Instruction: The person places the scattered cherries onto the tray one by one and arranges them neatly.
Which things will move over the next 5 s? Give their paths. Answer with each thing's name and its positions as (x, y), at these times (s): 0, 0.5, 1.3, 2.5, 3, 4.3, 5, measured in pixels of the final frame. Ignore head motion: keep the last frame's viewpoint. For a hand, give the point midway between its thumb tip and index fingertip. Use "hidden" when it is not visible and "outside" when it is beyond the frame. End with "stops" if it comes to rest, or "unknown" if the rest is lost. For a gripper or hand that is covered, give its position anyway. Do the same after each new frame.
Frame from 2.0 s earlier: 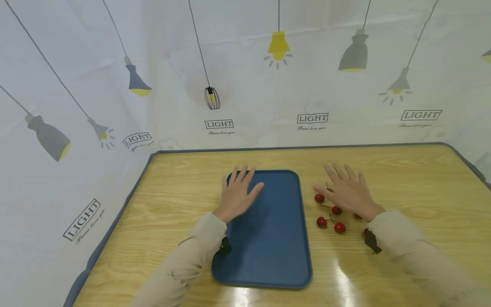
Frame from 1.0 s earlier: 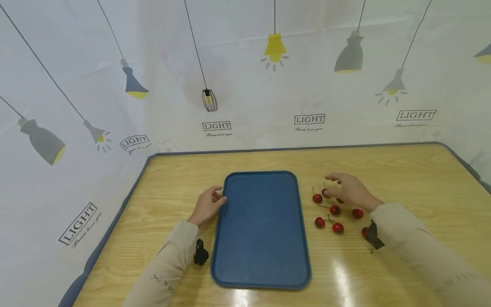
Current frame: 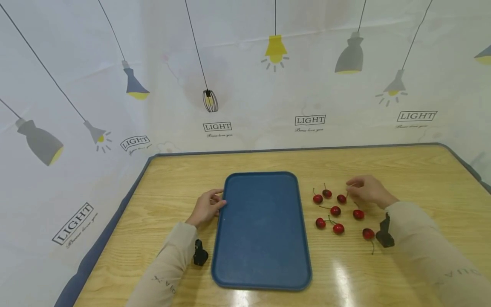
red cherry: (341, 199) (341, 199) (341, 200) (337, 198) (337, 199) (339, 194) (296, 195)
right hand: (342, 185) (343, 190) (342, 191) (342, 187) (341, 187) (334, 177) (293, 177)

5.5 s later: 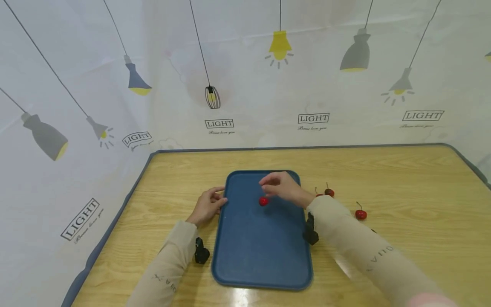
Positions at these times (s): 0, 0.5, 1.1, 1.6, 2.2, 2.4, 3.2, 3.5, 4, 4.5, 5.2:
red cherry: (263, 201) (250, 204) (238, 206) stops
right hand: (261, 184) (246, 188) (238, 191) (239, 191) (239, 191) (239, 191) (240, 191) (242, 191) (257, 194) (293, 192) (344, 193)

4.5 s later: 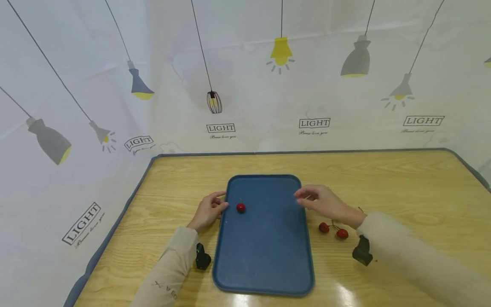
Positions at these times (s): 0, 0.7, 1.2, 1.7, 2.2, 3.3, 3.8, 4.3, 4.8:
red cherry: (362, 219) (362, 219) (362, 219) (362, 219) (362, 218) (364, 219) (362, 218) (355, 214) (347, 204)
right hand: (294, 197) (346, 197) (357, 204) (356, 206) (352, 204) (350, 207) (350, 204) (347, 200) (341, 192)

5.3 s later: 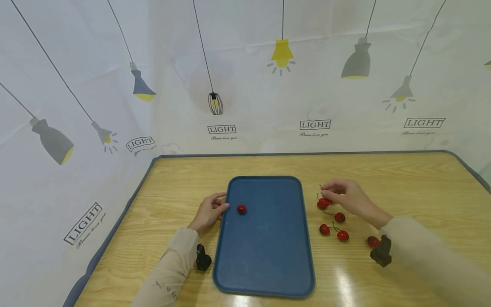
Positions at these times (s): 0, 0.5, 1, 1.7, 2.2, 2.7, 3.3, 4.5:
red cherry: (325, 201) (294, 206) (273, 203) (258, 207) stops
right hand: (318, 190) (288, 194) (269, 191) (256, 195) stops

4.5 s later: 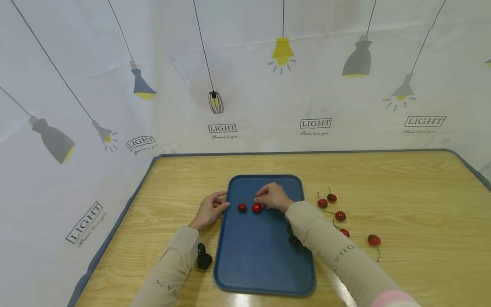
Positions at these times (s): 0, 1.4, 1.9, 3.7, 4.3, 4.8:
right hand: (256, 197) (310, 192) (327, 201) (325, 213) stops

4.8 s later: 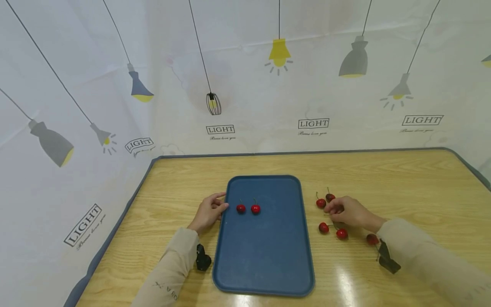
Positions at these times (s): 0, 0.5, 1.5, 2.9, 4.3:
red cherry: (338, 223) (338, 220) (333, 210) (275, 205) (270, 208)
right hand: (324, 212) (323, 209) (327, 197) (271, 194) (268, 198)

